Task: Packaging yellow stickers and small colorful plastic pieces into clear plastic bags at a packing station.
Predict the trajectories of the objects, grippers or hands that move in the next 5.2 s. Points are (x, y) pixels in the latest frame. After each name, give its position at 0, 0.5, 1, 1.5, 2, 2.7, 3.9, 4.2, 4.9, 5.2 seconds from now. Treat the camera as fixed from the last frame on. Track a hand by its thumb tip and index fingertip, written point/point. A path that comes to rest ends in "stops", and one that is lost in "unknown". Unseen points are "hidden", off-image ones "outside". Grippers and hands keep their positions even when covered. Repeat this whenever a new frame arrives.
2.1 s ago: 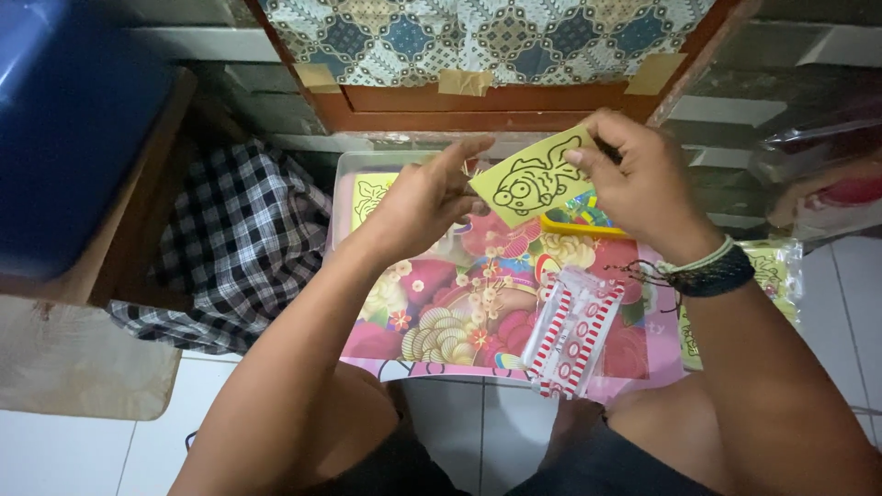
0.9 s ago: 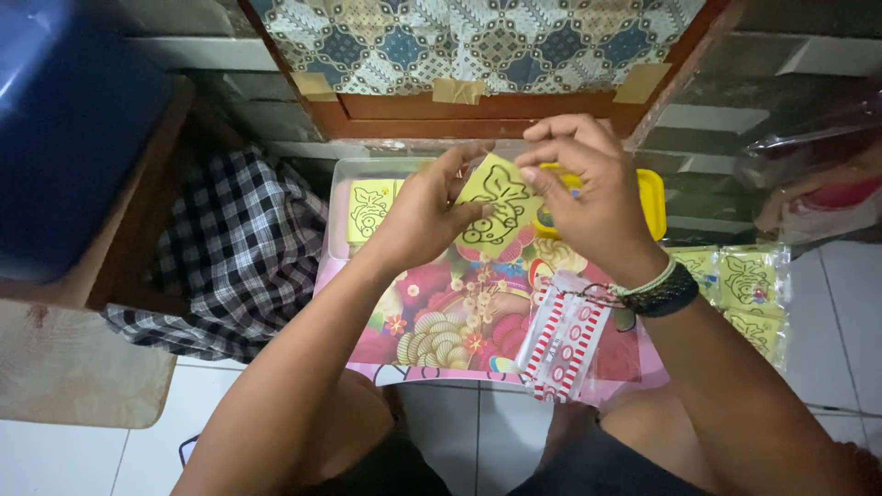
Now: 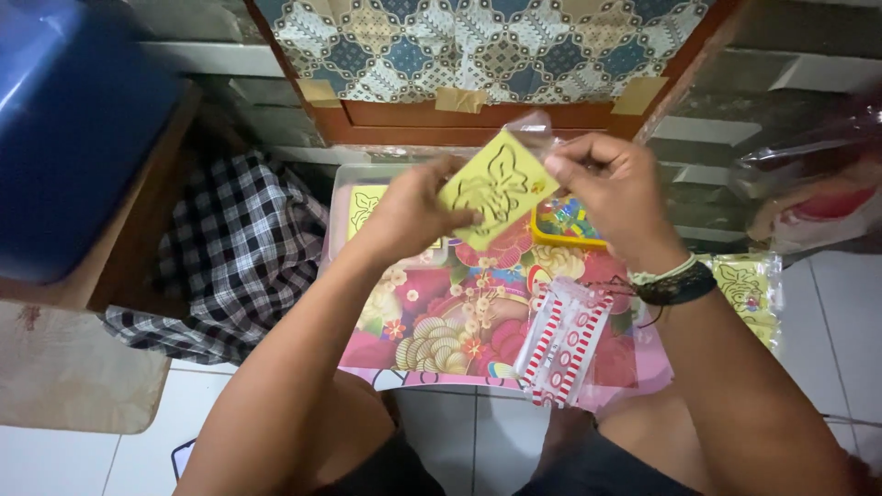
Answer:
yellow fish sticker card: (493, 189) (487, 158) (477, 152) (462, 153) (452, 146) (448, 140) (505, 171) (504, 180) (489, 176) (487, 174)
clear plastic bag: (503, 176) (509, 153) (504, 149) (492, 149) (482, 142) (478, 133) (521, 170) (518, 179) (503, 176) (501, 175)
bunch of small colorful plastic pieces: hidden hidden hidden hidden hidden (608, 158) (531, 181) (517, 179) (472, 174) (469, 171)
left hand: (474, 223)/(473, 169) (462, 165)/(456, 147) (452, 163)/(455, 138) (437, 164)/(439, 139) (428, 159)/(429, 136) (421, 154)/(423, 128) (470, 179)/(467, 162) (483, 184)/(476, 165) (478, 187)/(475, 164) (467, 174)/(473, 156)
right hand: (546, 169)/(550, 163) (540, 190)/(539, 156) (561, 173)/(561, 172) (597, 190)/(596, 186) (599, 226)/(598, 225) (628, 182)/(625, 157) (562, 178)/(566, 164) (547, 186)/(557, 171) (498, 230)/(497, 175) (491, 232)/(493, 174)

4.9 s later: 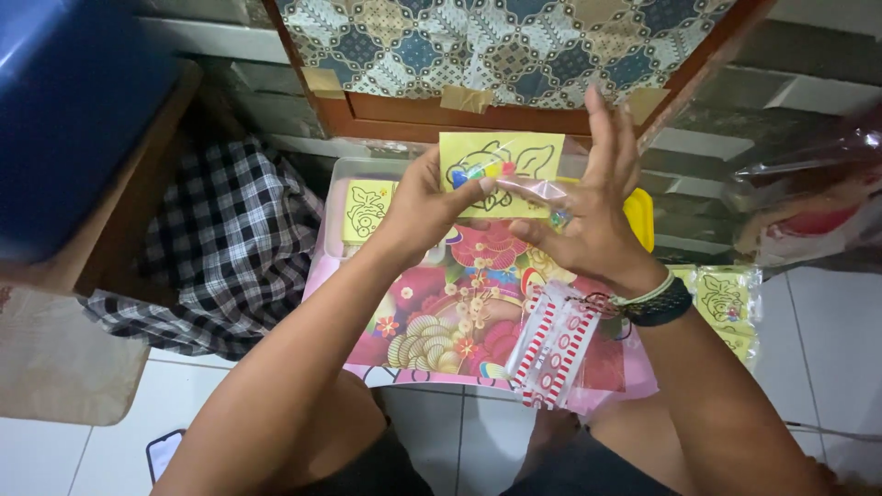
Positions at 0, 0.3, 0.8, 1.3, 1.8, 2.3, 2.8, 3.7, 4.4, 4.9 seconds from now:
yellow fish sticker card: (499, 175) (498, 173) (503, 180) (482, 158) (486, 159) (496, 177) (471, 165) (372, 152) (389, 148) (425, 147)
clear plastic bag: (513, 175) (511, 174) (514, 183) (501, 158) (508, 155) (517, 168) (498, 160) (396, 147) (412, 143) (451, 143)
bunch of small colorful plastic pieces: (482, 172) (480, 169) (487, 203) (474, 187) (482, 189) (487, 204) (466, 185) hidden hidden hidden
left hand: (487, 185)/(485, 162) (478, 172)/(483, 154) (483, 175)/(489, 161) (467, 154)/(463, 138) (476, 168)/(462, 123) (501, 224)/(497, 130) (468, 206)/(471, 117) (376, 188)/(366, 114) (391, 180)/(381, 109) (423, 183)/(423, 111)
right hand: (507, 228)/(506, 174) (499, 231)/(502, 172) (492, 242)/(494, 193) (525, 192)/(521, 179) (544, 166)/(543, 169) (539, 171)/(542, 180) (520, 193)/(521, 188) (437, 189)/(473, 192) (493, 161)/(491, 153) (581, 149)/(587, 136)

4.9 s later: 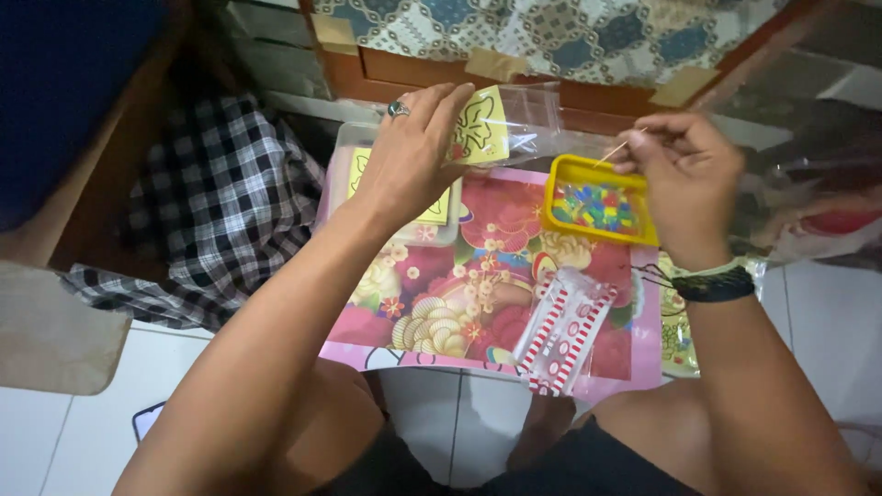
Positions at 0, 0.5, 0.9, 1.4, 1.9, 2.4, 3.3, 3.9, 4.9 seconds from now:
yellow fish sticker card: (464, 128) (505, 136) (523, 155) (570, 172) (558, 169) (530, 116) (534, 221) (541, 225) (542, 196)
clear plastic bag: (493, 125) (535, 136) (553, 156) (594, 175) (576, 175) (562, 116) (542, 201) (551, 197) (553, 170)
bunch of small colorful plastic pieces: hidden (489, 152) (509, 173) (540, 193) (534, 197) (513, 152) (551, 249) (557, 254) (557, 225)
thin wooden toothpick: (622, 146) (647, 138) (589, 175) (573, 171) hidden hidden hidden hidden hidden
left hand: (457, 167)/(467, 88) (492, 176)/(514, 94) (510, 199)/(546, 110) (555, 221)/(566, 91) (540, 174)/(530, 129) (504, 130)/(498, 101) (539, 176)/(548, 167) (535, 153)/(547, 156) (530, 162)/(557, 133)
right hand: (636, 140)/(644, 127) (673, 158)/(690, 147) (596, 178)/(604, 166) (577, 188)/(588, 174) (560, 193)/(564, 177) (662, 151)/(688, 100) (595, 171)/(586, 180) (591, 173)/(587, 179) (611, 165)/(652, 115)

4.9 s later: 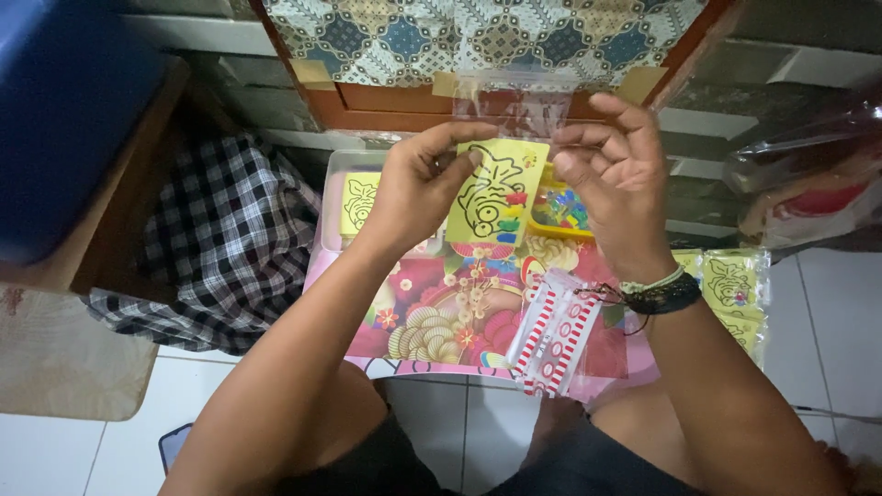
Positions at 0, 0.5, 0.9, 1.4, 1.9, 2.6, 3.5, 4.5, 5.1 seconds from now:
yellow fish sticker card: (495, 192) (493, 193) (491, 194) (490, 197) (510, 185) (542, 149) (549, 147) (515, 174) (515, 172)
clear plastic bag: (502, 165) (498, 167) (493, 183) (490, 193) (510, 184) (543, 148) (549, 146) (515, 173) (515, 170)
bunch of small colorful plastic pieces: (511, 218) (509, 215) (505, 205) (514, 213) (525, 210) (549, 185) (550, 185) (527, 206) (526, 203)
left hand: (480, 160)/(499, 131) (483, 175)/(494, 146) (477, 174)/(483, 166) (474, 179)/(471, 168) (482, 152)/(467, 152) (497, 179)/(503, 164) (497, 168)/(506, 163) (504, 186)/(506, 113) (511, 183)/(505, 156)
right hand: (554, 156)/(588, 105) (532, 180)/(540, 149) (534, 190)/(536, 182) (538, 192)/(552, 132) (554, 167)/(556, 170) (575, 147)/(582, 156) (583, 149)/(584, 162) (552, 174)/(557, 178) (549, 167)/(551, 174)

